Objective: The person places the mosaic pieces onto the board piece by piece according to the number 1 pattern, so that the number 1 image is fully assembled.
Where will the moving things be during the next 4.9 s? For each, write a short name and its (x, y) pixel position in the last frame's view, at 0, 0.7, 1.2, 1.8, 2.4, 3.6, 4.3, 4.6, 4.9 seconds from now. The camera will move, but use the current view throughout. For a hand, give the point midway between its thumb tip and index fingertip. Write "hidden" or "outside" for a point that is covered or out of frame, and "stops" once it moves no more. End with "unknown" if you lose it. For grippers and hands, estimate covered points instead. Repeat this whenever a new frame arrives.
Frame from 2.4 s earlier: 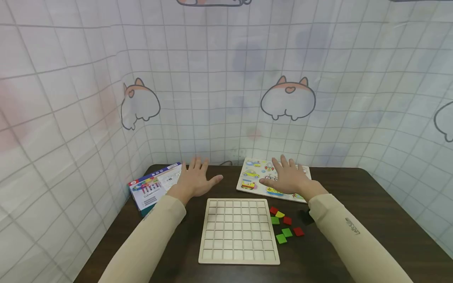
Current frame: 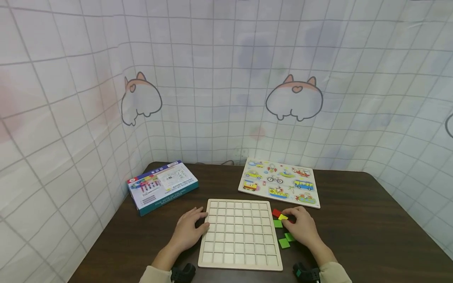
yellow mosaic piece: (282, 217) (283, 217) (287, 215) (287, 216) (284, 216) (285, 218) (282, 214) (277, 212) (267, 212)
right hand: (279, 214) (279, 212) (284, 212) (286, 214) (282, 215) (285, 217) (280, 213) (275, 211) (266, 211)

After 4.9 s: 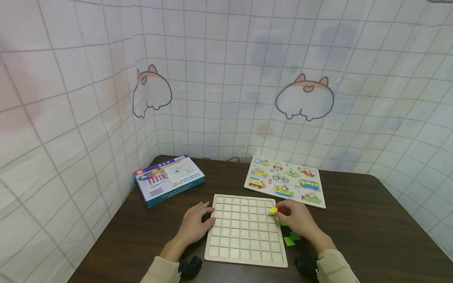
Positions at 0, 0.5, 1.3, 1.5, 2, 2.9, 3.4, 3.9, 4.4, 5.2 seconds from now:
yellow mosaic piece: (273, 210) (259, 210) (238, 209) stops
right hand: (272, 209) (258, 208) (238, 207) (238, 207) (238, 206) (236, 205) (236, 205) (245, 205) (257, 206) (284, 204)

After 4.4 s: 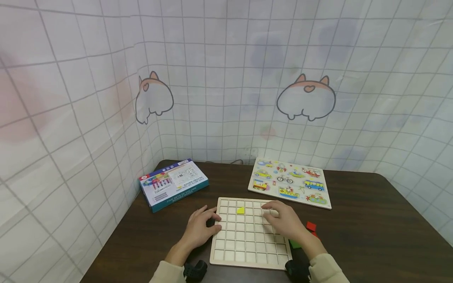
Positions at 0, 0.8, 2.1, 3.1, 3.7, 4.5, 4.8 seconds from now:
red square mosaic tile: (286, 212) (286, 212) (286, 211) (287, 207) (278, 206) (258, 202) (253, 203)
right hand: (260, 208) (288, 205) (286, 210) (286, 205) (277, 205) (258, 201) (253, 202)

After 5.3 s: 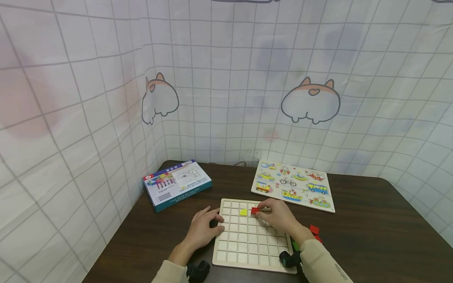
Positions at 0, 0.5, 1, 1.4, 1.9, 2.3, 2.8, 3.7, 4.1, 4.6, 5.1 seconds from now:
right hand: (255, 209) (253, 209) (253, 210) (252, 210) (252, 210) (254, 208) (270, 212) (309, 217) (319, 216) (321, 219) (311, 223)

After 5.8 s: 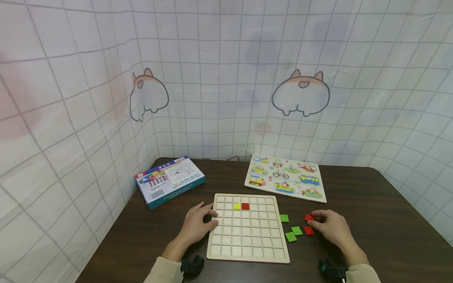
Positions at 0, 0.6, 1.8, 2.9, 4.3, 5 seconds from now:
red square mosaic tile: (309, 218) (308, 218) (302, 212) (276, 210) (248, 205) (247, 211)
right hand: (305, 216) (304, 216) (297, 209) (272, 208) (246, 204) (244, 209)

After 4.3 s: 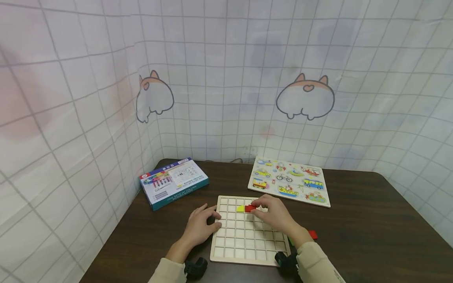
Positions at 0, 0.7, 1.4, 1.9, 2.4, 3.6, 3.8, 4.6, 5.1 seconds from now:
right hand: (249, 206) (247, 211) (247, 213) (248, 213) (259, 210) (305, 214) (310, 220) (308, 229) (309, 229)

